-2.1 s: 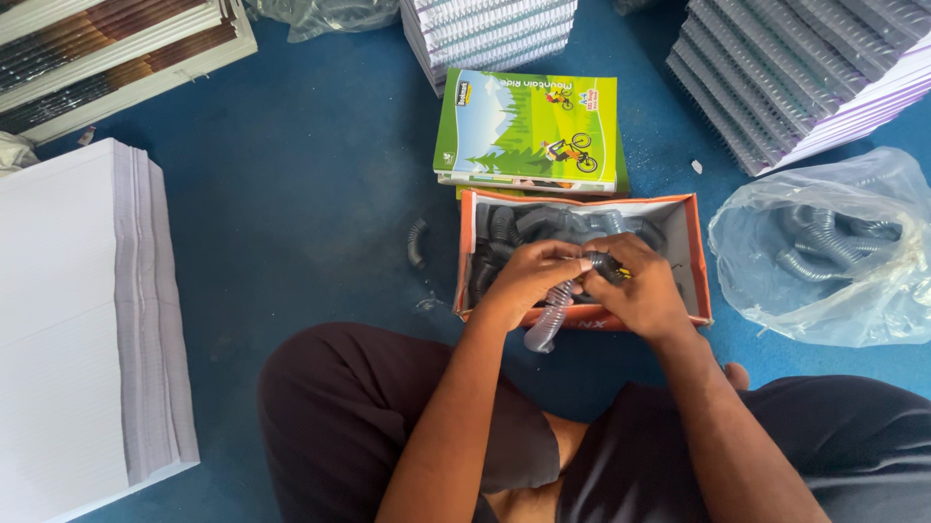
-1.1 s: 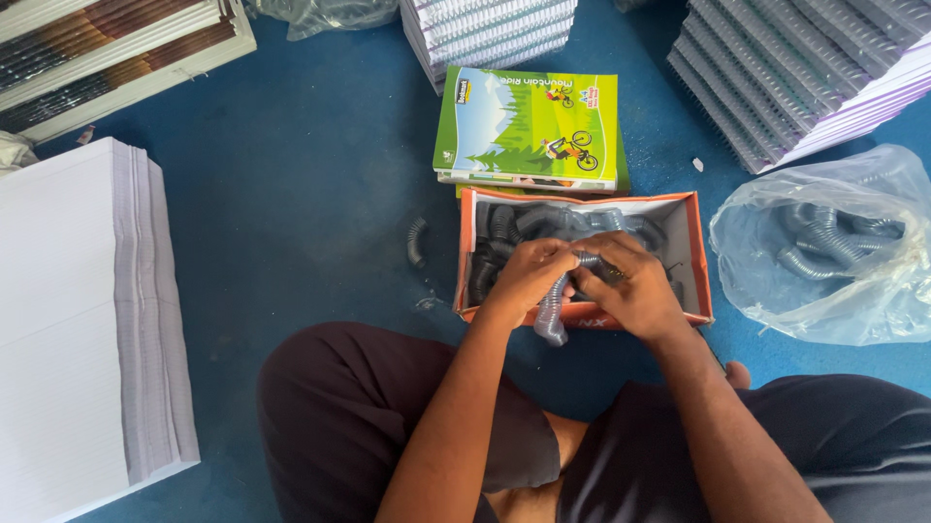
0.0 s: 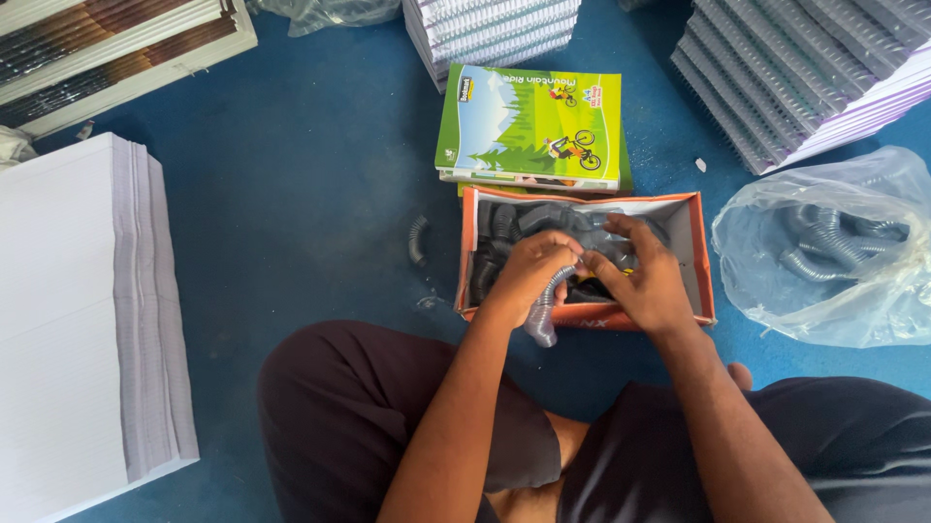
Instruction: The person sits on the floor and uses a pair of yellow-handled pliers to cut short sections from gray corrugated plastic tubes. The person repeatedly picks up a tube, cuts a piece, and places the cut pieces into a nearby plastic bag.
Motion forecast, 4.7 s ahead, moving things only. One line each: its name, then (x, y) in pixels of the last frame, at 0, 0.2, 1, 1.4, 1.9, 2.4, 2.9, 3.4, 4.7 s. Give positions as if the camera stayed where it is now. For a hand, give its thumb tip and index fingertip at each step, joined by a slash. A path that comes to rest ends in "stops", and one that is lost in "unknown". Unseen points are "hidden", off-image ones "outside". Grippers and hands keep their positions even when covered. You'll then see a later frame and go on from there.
yellow-handled pliers: (620, 272) (620, 272) (589, 267) (599, 251) (591, 242) (588, 243) (587, 247) (590, 245) (595, 261)
gray corrugated tube: (550, 291) (541, 282) (541, 274) (540, 272) (542, 271) (540, 270) (541, 270) (542, 269) (550, 266)
left hand: (573, 253)/(581, 253) (553, 232)/(562, 233) (540, 224)/(548, 223) (537, 223)/(545, 219) (541, 222)/(548, 222) (538, 220)/(545, 219) (538, 216)/(546, 220) (538, 221)/(547, 219) (551, 230)/(543, 230)
right hand: (590, 260)/(612, 218) (596, 259)/(622, 233) (602, 290)/(610, 278) (606, 261)/(624, 258) (608, 270)/(608, 236) (614, 273)/(602, 238) (616, 276)/(601, 243) (618, 274)/(604, 242) (594, 278)/(606, 260)

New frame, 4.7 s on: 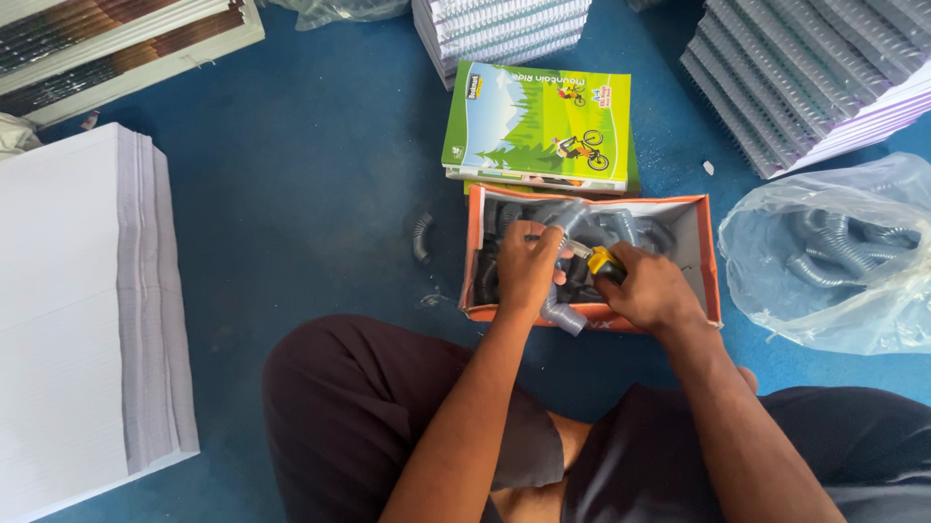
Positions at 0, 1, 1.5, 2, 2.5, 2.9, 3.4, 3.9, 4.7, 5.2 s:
yellow-handled pliers: (601, 261) (606, 286) stops
gray corrugated tube: (554, 266) (562, 276) (584, 242) (581, 238) (581, 249) (588, 249) (588, 246) (587, 254) (586, 257) (603, 254)
left hand: (557, 230)/(548, 230) (575, 226)/(573, 234) (587, 269)/(575, 227) (567, 240)/(576, 237) (597, 254)/(597, 245) (588, 240)/(593, 237) (586, 243)/(592, 242) (592, 245)/(591, 244) (587, 248)/(590, 254) (600, 253)/(598, 262)
right hand: (598, 279)/(611, 262) (582, 269)/(583, 244) (617, 228)/(614, 244) (595, 261)/(586, 252) (600, 267)/(592, 263) (618, 243)/(611, 243) (625, 239)/(618, 242) (603, 258)/(600, 255) (603, 268)/(604, 262) (603, 266)/(601, 240)

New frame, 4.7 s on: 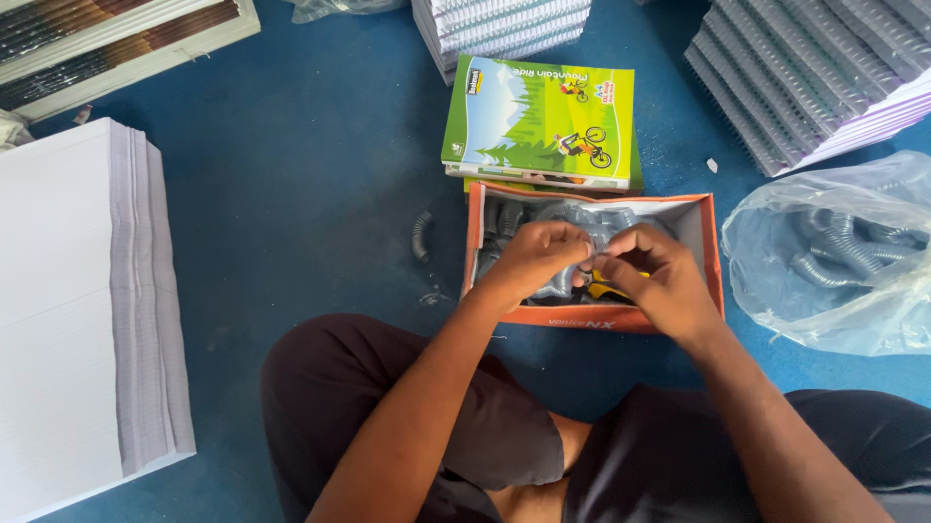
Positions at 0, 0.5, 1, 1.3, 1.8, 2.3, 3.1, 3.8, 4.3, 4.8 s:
gray corrugated tube: (588, 256) (605, 253) (600, 252) (603, 255) (602, 254) (605, 257) (607, 257) (606, 249) (612, 255) (607, 248)
right hand: (605, 267)/(605, 261) (605, 265)/(603, 238) (606, 276)/(596, 240) (600, 275)/(599, 245) (613, 263)/(615, 240) (603, 275)/(603, 244) (602, 280)/(595, 242) (606, 272)/(605, 237) (607, 272)/(606, 243) (610, 269)/(605, 228)

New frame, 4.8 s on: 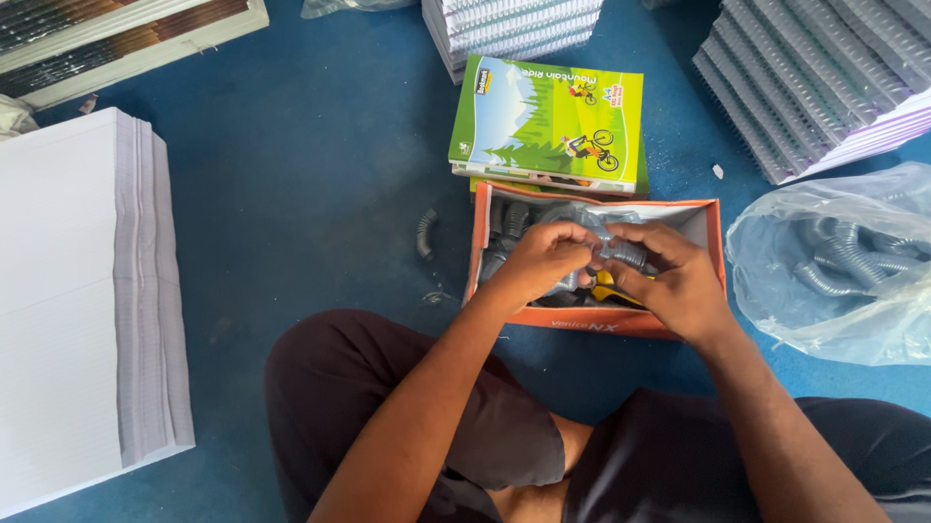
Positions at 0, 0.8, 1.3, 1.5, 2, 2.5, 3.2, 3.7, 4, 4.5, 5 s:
right hand: (613, 273)/(610, 231) (622, 265)/(623, 238) (609, 285)/(595, 244) (601, 283)/(601, 248) (621, 264)/(628, 234) (603, 280)/(599, 243) (618, 267)/(622, 240) (604, 280)/(606, 248) (622, 266)/(626, 240) (612, 284)/(599, 244) (610, 283)/(606, 249)

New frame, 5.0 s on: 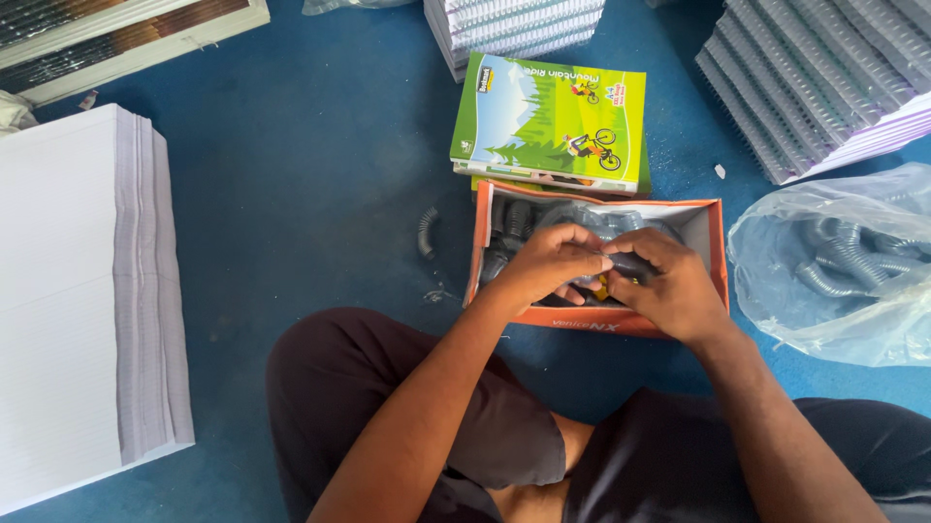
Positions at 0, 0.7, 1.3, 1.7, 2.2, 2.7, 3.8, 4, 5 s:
yellow-handled pliers: (608, 288) (608, 288) (608, 288) (608, 288) (608, 288) (608, 288) (610, 291) (610, 289) (618, 269)
gray corrugated tube: (617, 261) (607, 258) (611, 261) (607, 257) (604, 265) (604, 258) (566, 237) (562, 237) (553, 228)
left hand: (605, 260)/(602, 251) (597, 257)/(601, 244) (601, 259)/(604, 247) (600, 262)/(604, 243) (597, 259)/(601, 242) (601, 264)/(611, 250) (566, 222)/(574, 222) (560, 222)/(569, 220) (547, 212)/(554, 216)
right hand: (611, 282)/(608, 249) (612, 282)/(603, 243) (611, 274)/(613, 250) (622, 272)/(613, 239) (603, 284)/(601, 259) (626, 269)/(623, 248) (616, 314)/(627, 303) (617, 303)/(626, 296) (623, 287)/(639, 268)

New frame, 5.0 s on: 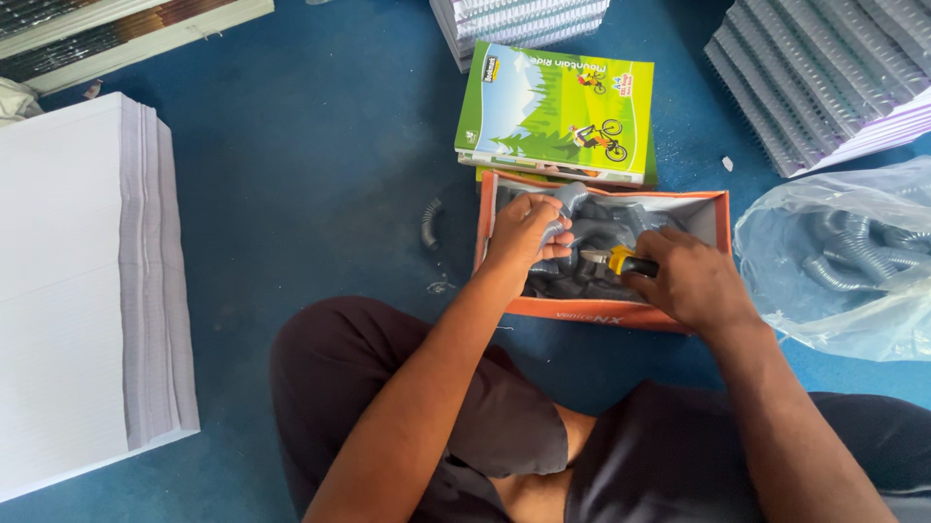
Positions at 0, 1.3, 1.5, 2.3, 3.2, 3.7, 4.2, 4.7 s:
yellow-handled pliers: (623, 261) (628, 247) (626, 247) (621, 254) (642, 246) (646, 244) (643, 244) (650, 257)
gray corrugated tube: (557, 221) (571, 222) (569, 227) (572, 232) (552, 241) (556, 210) stops
left hand: (552, 204)/(559, 208) (568, 209)/(576, 206) (568, 211)/(575, 211) (576, 218)/(580, 217) (554, 207)/(559, 214) (531, 185)/(537, 204) (465, 191)/(448, 168) (434, 199)/(405, 172)
right hand: (627, 280)/(644, 261) (613, 268)/(622, 248) (621, 269)/(632, 247) (621, 269)/(644, 225) (637, 264)/(654, 244) (635, 272)/(666, 234) (653, 249)/(667, 227) (746, 235)/(765, 228)

